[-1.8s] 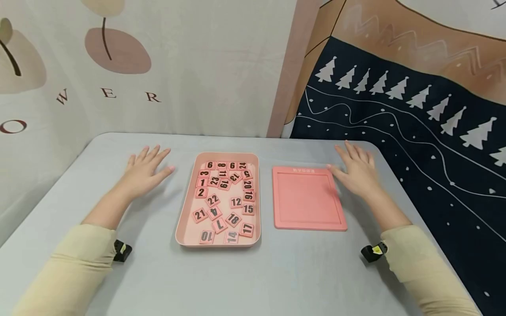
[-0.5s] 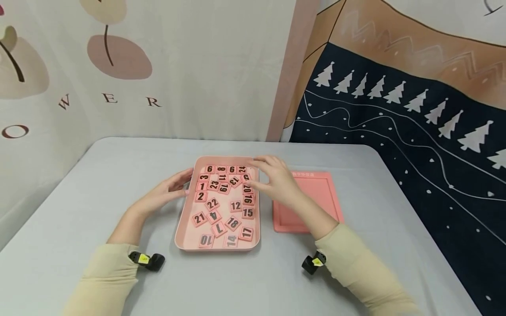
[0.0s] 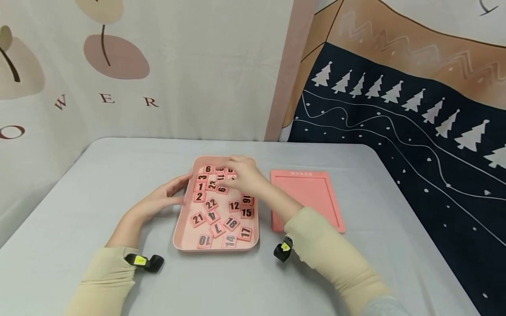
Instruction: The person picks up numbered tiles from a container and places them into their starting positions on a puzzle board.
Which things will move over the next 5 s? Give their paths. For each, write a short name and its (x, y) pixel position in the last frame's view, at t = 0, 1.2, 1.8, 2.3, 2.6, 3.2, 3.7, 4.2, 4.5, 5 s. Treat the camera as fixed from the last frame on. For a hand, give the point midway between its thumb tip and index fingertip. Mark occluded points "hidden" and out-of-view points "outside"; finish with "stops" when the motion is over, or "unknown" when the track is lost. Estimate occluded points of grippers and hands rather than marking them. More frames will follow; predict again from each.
pink tile numbered 1: (201, 187) (201, 187) (201, 188) (204, 182) (208, 180) (240, 179) (270, 177) (282, 180) stops
right hand: (208, 175) (197, 185) (195, 189) (197, 185) (203, 181) (235, 179) (265, 178) (277, 181) stops

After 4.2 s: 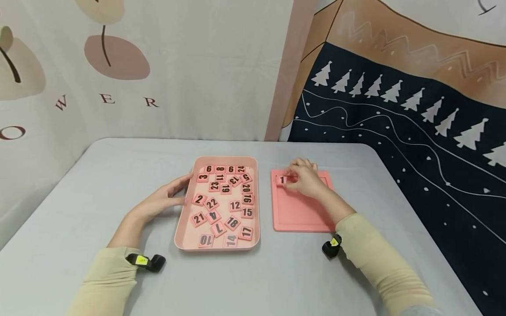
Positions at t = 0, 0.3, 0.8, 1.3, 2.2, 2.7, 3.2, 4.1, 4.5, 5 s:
pink tile numbered 2: (199, 199) (199, 199) (199, 199) (199, 199) (199, 199) (199, 199) (200, 200) (230, 191) (258, 188) (285, 182)
right hand: (277, 181) (278, 181) (276, 180) (250, 178) (197, 199) (193, 203) (194, 202) (223, 193) (253, 189) (281, 183)

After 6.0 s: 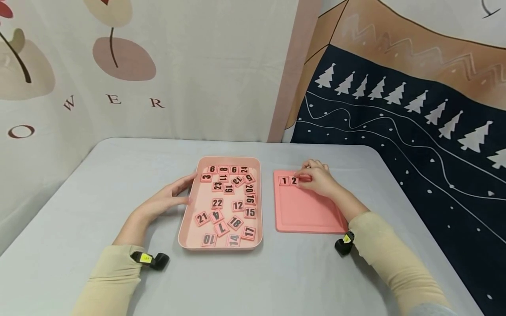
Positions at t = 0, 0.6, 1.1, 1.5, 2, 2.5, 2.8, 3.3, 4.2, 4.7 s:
pink tile numbered 3: (206, 177) (206, 177) (206, 177) (206, 177) (206, 177) (207, 177) (207, 177) (208, 177) (245, 164) (279, 168)
right hand: (289, 181) (275, 174) (233, 172) (210, 170) (198, 172) (199, 177) (201, 178) (201, 178) (239, 166) (274, 171)

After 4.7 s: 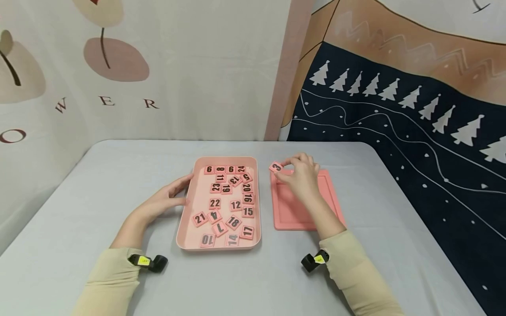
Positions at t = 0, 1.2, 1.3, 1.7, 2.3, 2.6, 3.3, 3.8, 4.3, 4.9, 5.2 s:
pink tile numbered 3: (276, 167) (303, 178) stops
right hand: (271, 170) (298, 181) (297, 181) (297, 182) (296, 182) (297, 181) (242, 183) (213, 203) (207, 214) (205, 221) (203, 223)

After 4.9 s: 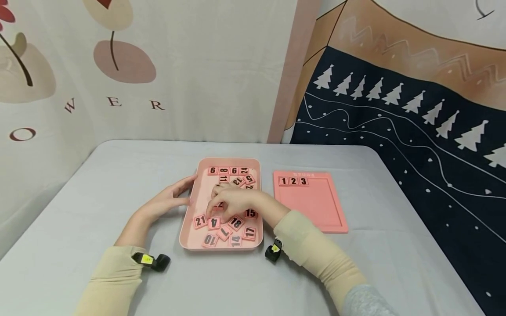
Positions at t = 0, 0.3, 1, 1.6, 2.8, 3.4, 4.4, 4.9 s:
pink tile numbered 4: (213, 223) (212, 224) (215, 226) (240, 196) (314, 178) stops
right hand: (208, 221) (206, 223) (213, 224) (239, 198) (311, 181) (311, 188) (309, 181) (280, 172)

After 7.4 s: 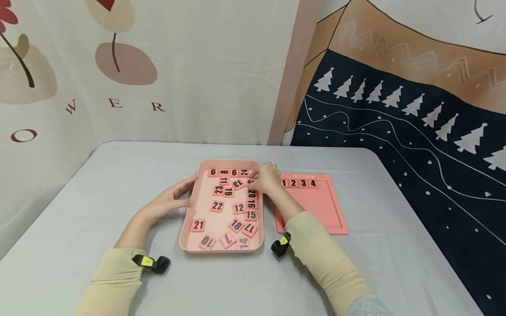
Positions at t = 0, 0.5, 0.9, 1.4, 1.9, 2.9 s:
pink tile numbered 5: (251, 182) (251, 179) (257, 175) (276, 178) (304, 184) (325, 187)
right hand: (242, 182) (241, 181) (247, 175) (266, 180) (294, 186) (316, 191)

